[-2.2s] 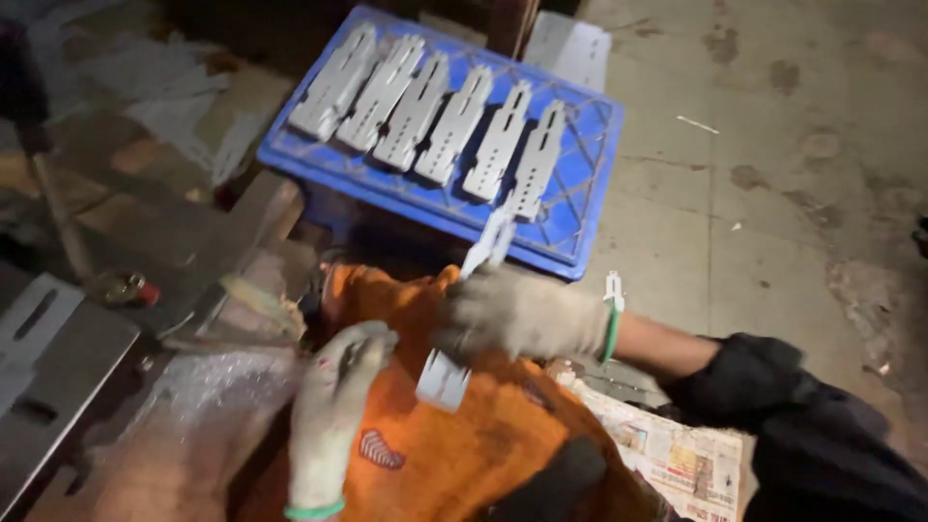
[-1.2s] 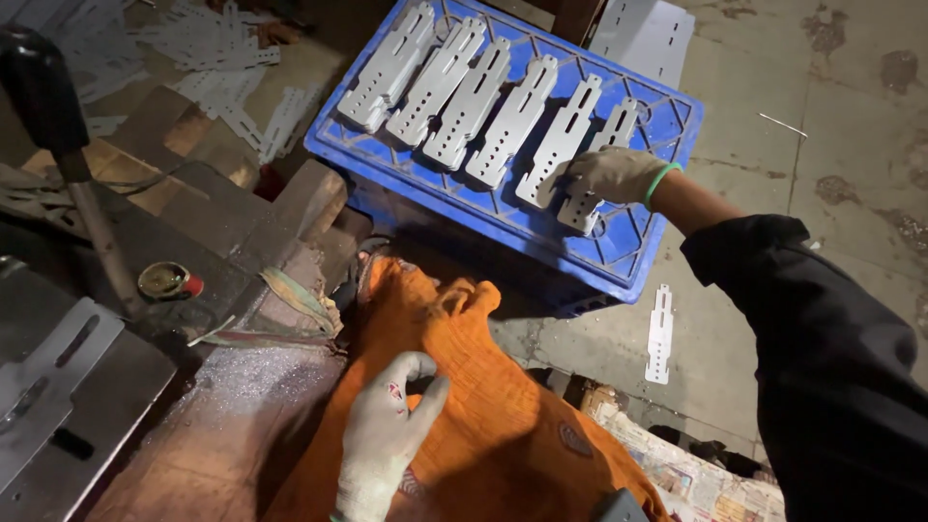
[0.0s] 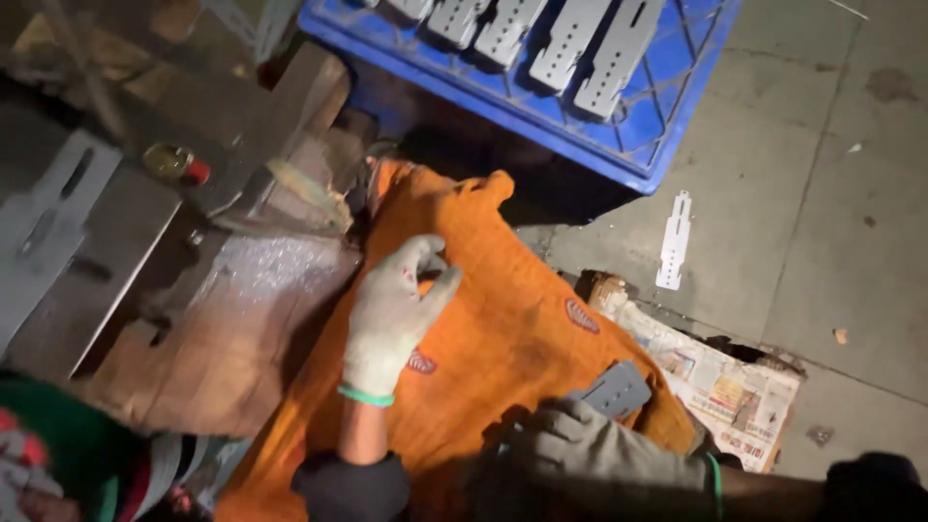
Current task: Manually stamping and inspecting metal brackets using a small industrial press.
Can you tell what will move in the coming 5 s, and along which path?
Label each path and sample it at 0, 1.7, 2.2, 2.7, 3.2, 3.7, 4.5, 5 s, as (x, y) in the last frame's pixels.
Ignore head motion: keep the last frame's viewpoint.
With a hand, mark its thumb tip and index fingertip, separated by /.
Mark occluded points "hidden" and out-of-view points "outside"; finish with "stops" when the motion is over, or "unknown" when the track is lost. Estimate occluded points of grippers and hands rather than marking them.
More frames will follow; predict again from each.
second stack of slotted metal brackets: (580, 413) (506, 462) (473, 283) (461, 331) (503, 258) (387, 231) (310, 261) (359, 183)
right hand: (550, 479)/(517, 469) (577, 403)/(558, 388) (576, 313)/(573, 301) (518, 347)/(487, 309) (538, 305)/(527, 295) (424, 300)/(418, 297) (370, 307)/(358, 296) (382, 248)/(371, 236)

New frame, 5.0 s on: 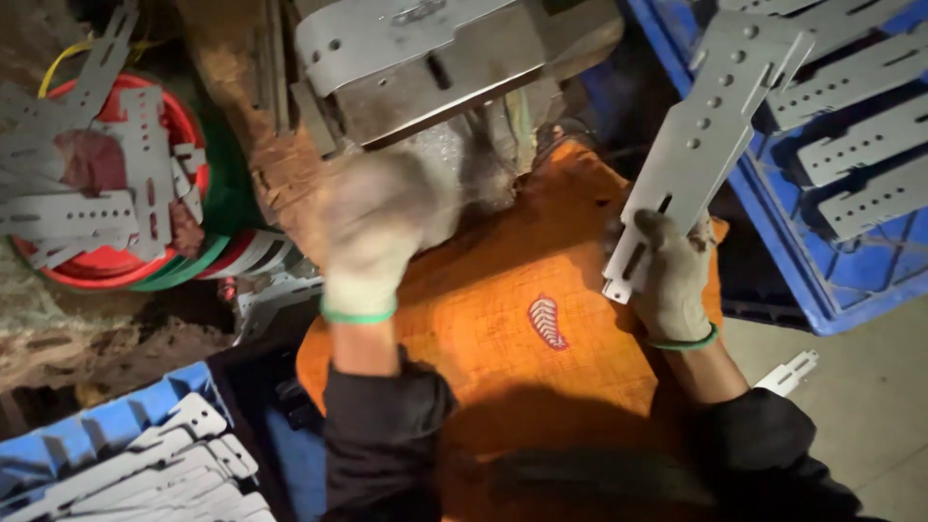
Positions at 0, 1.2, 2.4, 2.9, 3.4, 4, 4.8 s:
second stack of slotted metal brackets: (699, 152) (663, 197) (522, 230) (476, 252) (620, 226) (536, 196) (536, 204)
left hand: (423, 187)/(424, 176) (516, 240)/(500, 137) (527, 232)/(501, 164) (286, 210)/(332, 186) (463, 199)/(467, 170) (532, 220)/(548, 198) (483, 205)/(474, 200)
right hand: (633, 220)/(631, 203) (614, 262)/(610, 243) (549, 320)/(550, 229) (593, 313)/(586, 262) (677, 257)/(662, 215) (586, 138)/(582, 113) (564, 139)/(576, 120)

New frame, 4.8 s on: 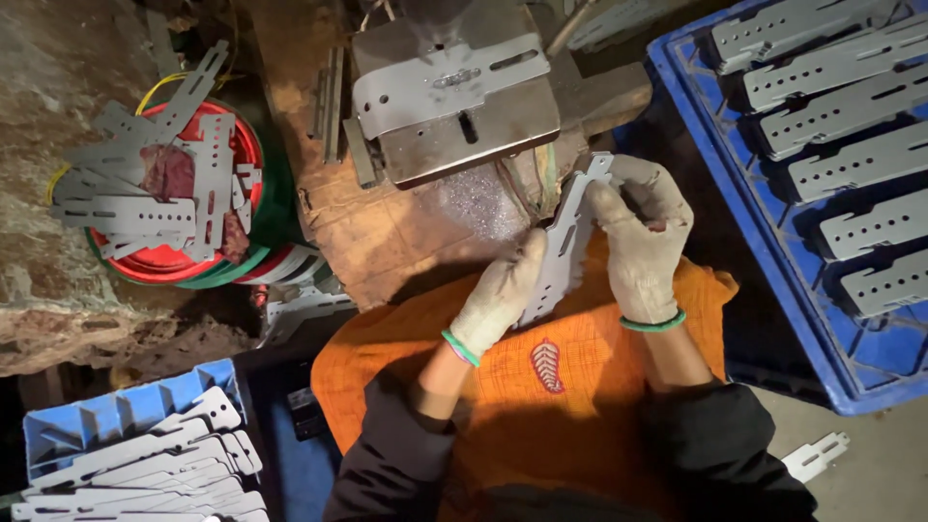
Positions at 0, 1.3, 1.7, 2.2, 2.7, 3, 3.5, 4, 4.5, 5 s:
second stack of slotted metal brackets: (563, 244) (569, 251) (577, 252) (580, 256) (571, 227) (568, 226) (560, 247) (575, 251) (557, 247) (546, 230)
left hand: (513, 241)/(505, 235) (546, 254)/(588, 260) (553, 259)/(586, 269) (561, 263)/(580, 274) (559, 257)/(566, 243) (555, 259)/(565, 244) (558, 277)/(553, 239) (562, 309)/(558, 229) (572, 318)/(586, 279) (537, 244)/(571, 208)
right hand: (593, 187)/(604, 171) (602, 196)/(611, 187) (605, 198)/(617, 152) (626, 190)/(618, 169) (588, 206)/(613, 147) (579, 211)/(600, 149) (577, 229)/(588, 161) (604, 231)/(615, 168) (504, 233)/(565, 95) (476, 215)/(500, 124)

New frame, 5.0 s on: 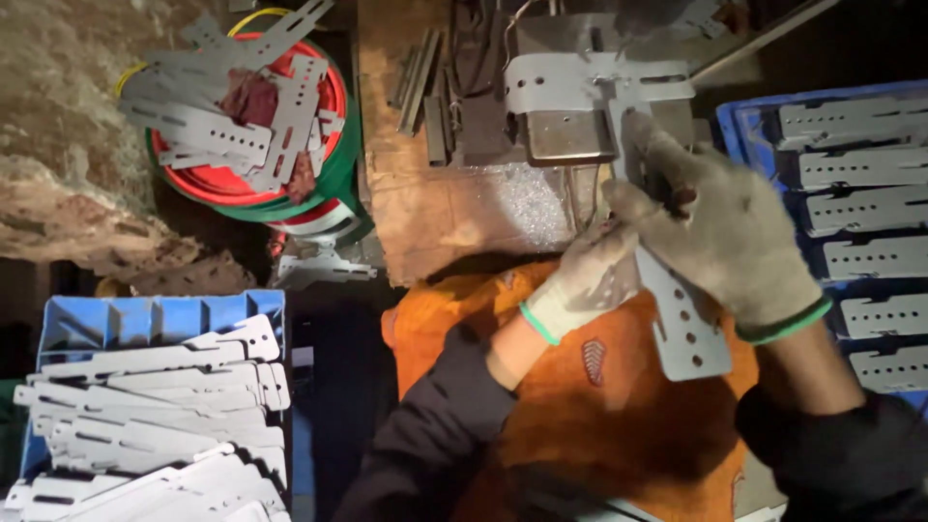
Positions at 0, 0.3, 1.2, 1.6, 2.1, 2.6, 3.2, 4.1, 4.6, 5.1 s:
second stack of slotted metal brackets: (655, 225) (640, 223) (629, 218) (631, 218) (623, 216) (630, 213) (622, 214) (589, 220) (606, 224) (605, 226)
steel press lever with black grip: (776, 30) (776, 30) (776, 30) (776, 30) (776, 30) (804, 74) (790, 80) (765, 121) (754, 131) (722, 163)
left hand: (633, 238)/(664, 215) (600, 234)/(626, 242) (594, 223)/(653, 218) (595, 233)/(642, 224) (588, 227)/(657, 218) (590, 231)/(668, 229) (586, 230)/(660, 229) (564, 238)/(633, 224) (575, 244)/(638, 226) (574, 244)/(641, 232)
right hand: (619, 190)/(649, 117) (597, 183)/(631, 129) (570, 191)/(611, 111) (585, 192)/(625, 112) unknown

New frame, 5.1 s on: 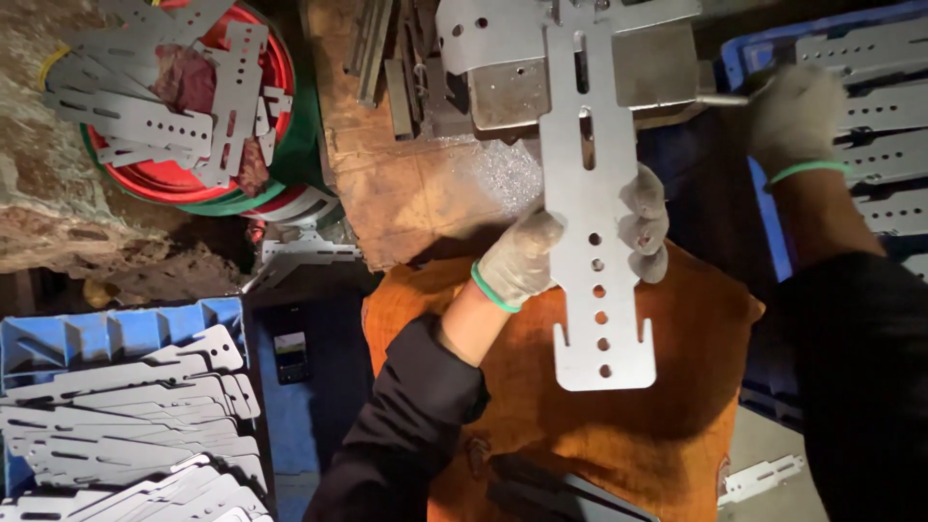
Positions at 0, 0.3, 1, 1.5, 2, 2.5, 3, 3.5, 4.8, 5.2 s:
second stack of slotted metal brackets: (592, 200) (610, 192) (633, 190) (623, 192) (624, 194) (644, 211) (720, 231) (670, 232) outside outside
steel press lever with black grip: (740, 101) (717, 110) (705, 125) (807, 51) outside stops
left hand: (551, 226)/(636, 204) (567, 226)/(652, 192) (599, 215)/(644, 184) (581, 210)/(642, 183) (584, 223)/(665, 199) (619, 240)/(683, 216) (677, 299)/(703, 239) (628, 243)/(643, 236) (665, 282)/(666, 272) (667, 278)/(665, 277)
right hand: (770, 81)/(773, 98) (719, 104)/(731, 114) (687, 124)/(701, 120) (856, 55)/(867, 53) (787, 90)/(810, 69) (673, 175)/(683, 156) (726, 186)/(736, 177) (671, 356)/(663, 315) (889, 315)/(877, 301) (888, 316)/(876, 298)

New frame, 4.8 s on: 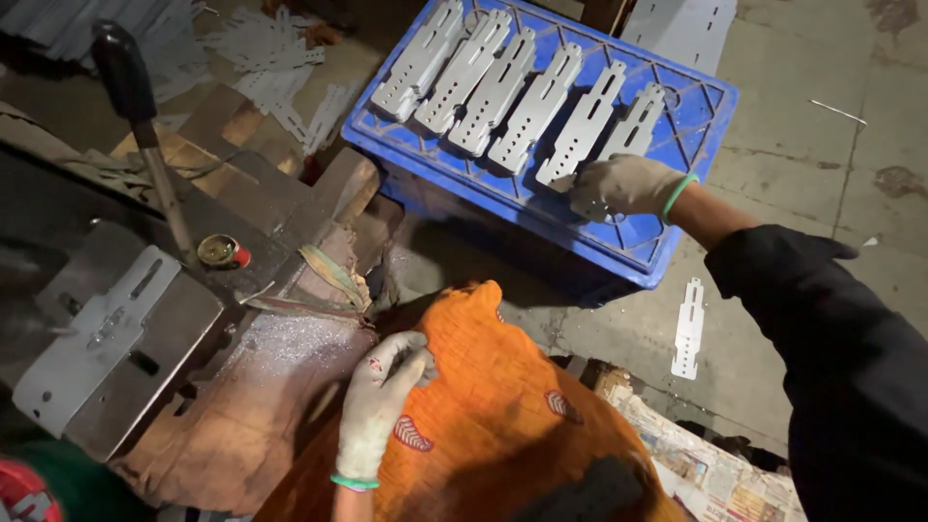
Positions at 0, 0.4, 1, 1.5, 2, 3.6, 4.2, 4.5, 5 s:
third stack of slotted metal brackets: (587, 493) (587, 493) (587, 493) (587, 493) (587, 493) (594, 375) (349, 404) (335, 381) (351, 368)
right hand: (590, 208)/(577, 206) (601, 200)/(584, 197) (598, 202)/(580, 201) (613, 201)/(585, 198) (612, 204)/(590, 191) (624, 388)/(624, 397) (380, 461)/(364, 419) (417, 454)/(389, 416) (431, 430)/(406, 432)

